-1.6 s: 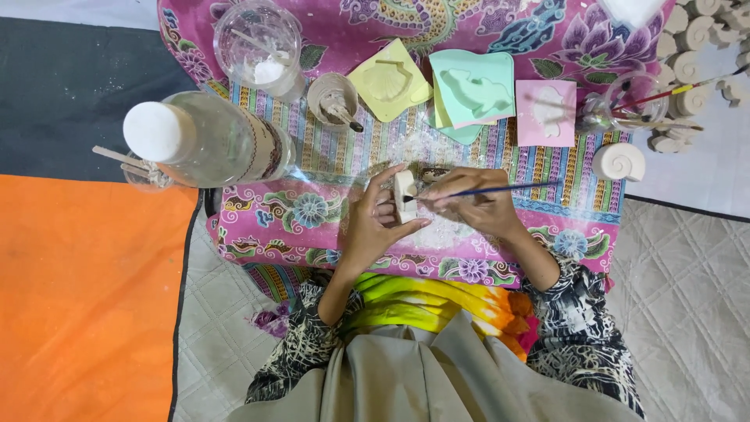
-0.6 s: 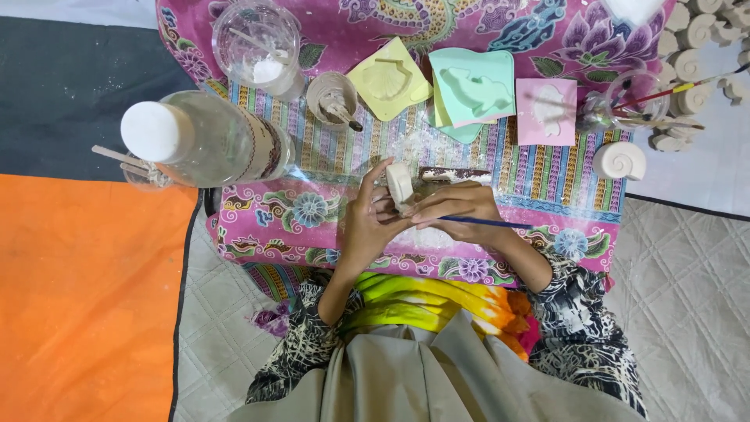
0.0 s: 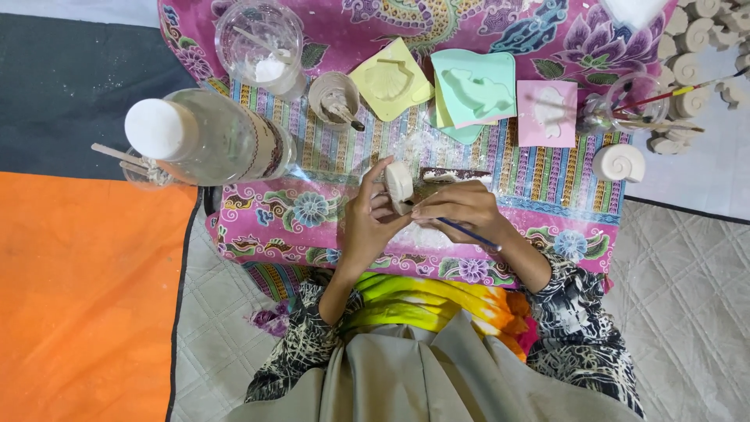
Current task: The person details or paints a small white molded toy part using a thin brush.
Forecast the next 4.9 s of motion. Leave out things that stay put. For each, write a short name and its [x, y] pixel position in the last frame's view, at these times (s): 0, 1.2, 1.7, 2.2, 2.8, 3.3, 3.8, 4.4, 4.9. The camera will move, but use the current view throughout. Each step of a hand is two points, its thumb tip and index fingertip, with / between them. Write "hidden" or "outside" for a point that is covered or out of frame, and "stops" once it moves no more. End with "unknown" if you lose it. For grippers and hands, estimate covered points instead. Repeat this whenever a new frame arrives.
white molded figure: [400, 186] [396, 188] [396, 188] [393, 188] [393, 184] [390, 184] [390, 184] [417, 184] [405, 188]
thin blue paintbrush: [452, 224] [456, 244] [468, 232] [471, 203] [488, 208] [484, 212] [463, 207] [450, 211] [495, 195]
left hand: [415, 213]/[387, 157] [416, 215]/[384, 157] [418, 217]/[383, 160] [417, 214]/[378, 159] [403, 208]/[378, 154] [389, 203]/[378, 162] [390, 201]/[382, 163] [429, 221]/[389, 161] [414, 202]/[395, 175]
right hand: [419, 222]/[415, 219] [418, 229]/[413, 228] [427, 218]/[422, 218] [437, 202]/[431, 198] [432, 213]/[434, 210] [436, 200]/[435, 197] [437, 191]/[429, 185] [418, 196]/[427, 179] [450, 175]/[441, 168]

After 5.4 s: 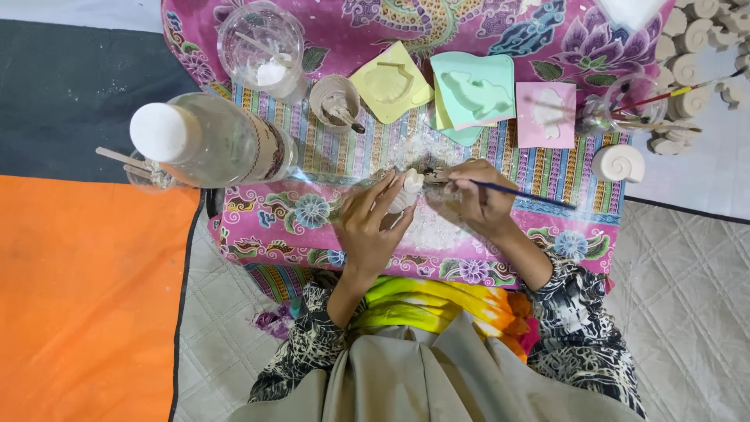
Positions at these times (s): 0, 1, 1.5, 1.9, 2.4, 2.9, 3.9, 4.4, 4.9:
thin blue paintbrush: [497, 188] [501, 154] [501, 159] [505, 171] [505, 169] [513, 179] [508, 184] [489, 179] [487, 194]
left hand: [411, 201]/[402, 180] [408, 201]/[400, 176] [412, 205]/[397, 176] [417, 207]/[398, 175] [417, 208]/[399, 176] [417, 209]/[400, 175] [417, 210]/[403, 177] stops
right hand: [457, 176]/[450, 176] [456, 167]/[453, 166] [469, 158]/[460, 157] [466, 169]/[462, 164] [467, 167]/[464, 165] [470, 176]/[469, 174] [463, 181]/[461, 177] [450, 178]/[449, 174] [446, 199]/[442, 194]

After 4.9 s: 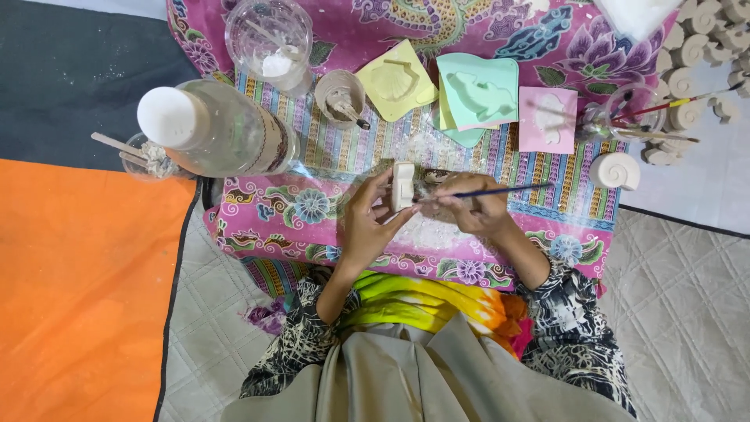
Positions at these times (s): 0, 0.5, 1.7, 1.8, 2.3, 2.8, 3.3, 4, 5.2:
thin blue paintbrush: [483, 192] [458, 197] [481, 194] [484, 186] [490, 184] [492, 176] [487, 181] [485, 180] [470, 175]
left hand: [417, 209]/[392, 168] [411, 207]/[394, 167] [388, 199]/[386, 172] [393, 204]/[393, 177] [392, 204]/[390, 177] [399, 206]/[394, 168] [398, 209]/[397, 172] [394, 207]/[394, 171] [387, 199]/[381, 162]
right hand: [442, 196]/[438, 191] [433, 198]/[429, 200] [442, 196]/[441, 194] [431, 195]/[438, 182] [452, 187]/[455, 180] [457, 171]/[456, 168] [454, 179]/[453, 176] [451, 174]/[446, 170] [440, 180]/[436, 174]

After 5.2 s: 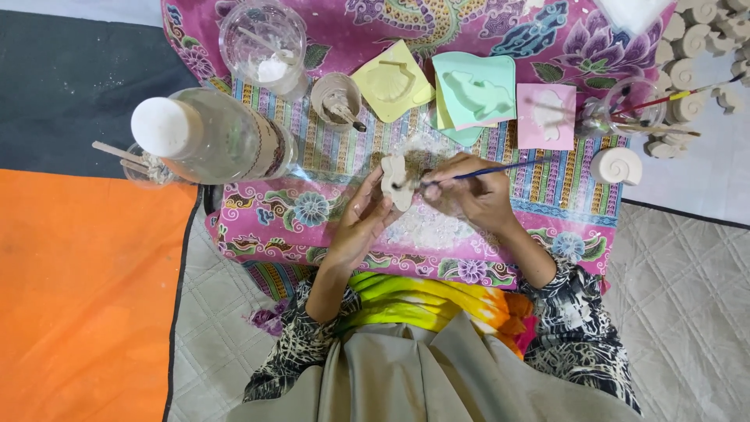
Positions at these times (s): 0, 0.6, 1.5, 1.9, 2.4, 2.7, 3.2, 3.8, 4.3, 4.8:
thin blue paintbrush: [472, 175] [475, 168] [481, 168] [497, 155] [479, 201] [453, 197] [455, 202] [456, 200] [462, 203] [487, 196]
left hand: [390, 201]/[384, 164] [386, 199]/[383, 165] [383, 200]/[381, 166] [382, 199]/[384, 166] [379, 198]/[386, 166] [374, 199]/[381, 173] [376, 198]/[387, 170] [374, 201]/[384, 171] [375, 198]/[381, 166] [381, 196]/[384, 162]
right hand: [442, 180]/[437, 175] [448, 170]/[439, 165] [450, 169]/[442, 164] [465, 152]/[456, 151] [443, 184]/[440, 164] [413, 203]/[406, 179] [420, 198]/[409, 192] [417, 201]/[412, 189] [427, 194]/[421, 175] [482, 168]/[447, 165]

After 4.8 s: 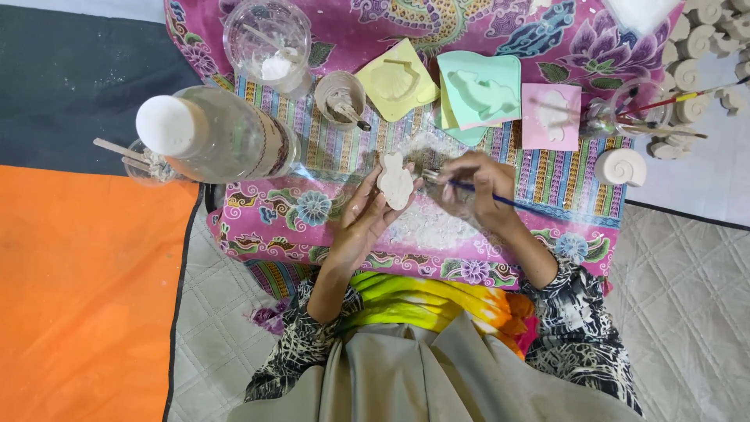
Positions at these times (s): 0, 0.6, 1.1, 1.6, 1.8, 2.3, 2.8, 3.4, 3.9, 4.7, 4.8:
white molded figure: [395, 182] [397, 181] [395, 180] [394, 177] [407, 185] [413, 194] [402, 197] [403, 194] stops
thin blue paintbrush: [487, 195] [479, 209] [487, 207] [487, 197] [472, 188] [462, 192] [460, 195] [490, 184] [498, 206] [496, 184] [508, 183]
left hand: [381, 195]/[384, 161] [382, 199]/[384, 166] [381, 198]/[382, 164] [391, 199]/[382, 162] [406, 202]/[378, 153] [421, 210]/[383, 168] [414, 207]/[387, 175] [397, 204]/[394, 175] [400, 201]/[390, 172] [401, 203]/[393, 171] [401, 202]/[385, 167]
right hand: [483, 167]/[447, 164] [469, 195]/[436, 185] [471, 178]/[444, 178] [468, 165]/[445, 162] [439, 175]/[441, 159] [427, 204]/[427, 174] [425, 203]/[421, 167] [447, 180]/[457, 178] [450, 192]/[458, 192] [450, 177]/[457, 176] [457, 177]/[465, 175]

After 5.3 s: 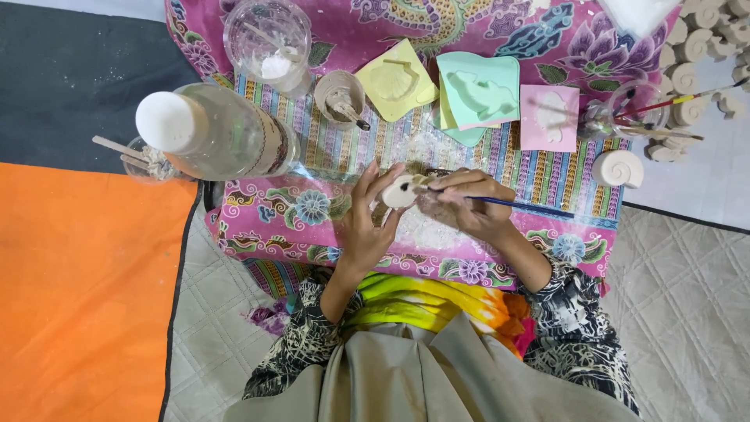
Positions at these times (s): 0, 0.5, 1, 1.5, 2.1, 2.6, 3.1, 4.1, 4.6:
thin blue paintbrush: [487, 200] [472, 213] [468, 214] [480, 193] [477, 203] [487, 197] [480, 197] [489, 203] [492, 185]
right hand: [440, 192]/[447, 189] [432, 209]/[434, 203] [429, 212]/[430, 207] [437, 189]/[440, 187] [434, 198]/[436, 194] [444, 188]/[445, 185] [439, 199]/[436, 195] [442, 198]/[439, 196] [451, 186]/[444, 183]

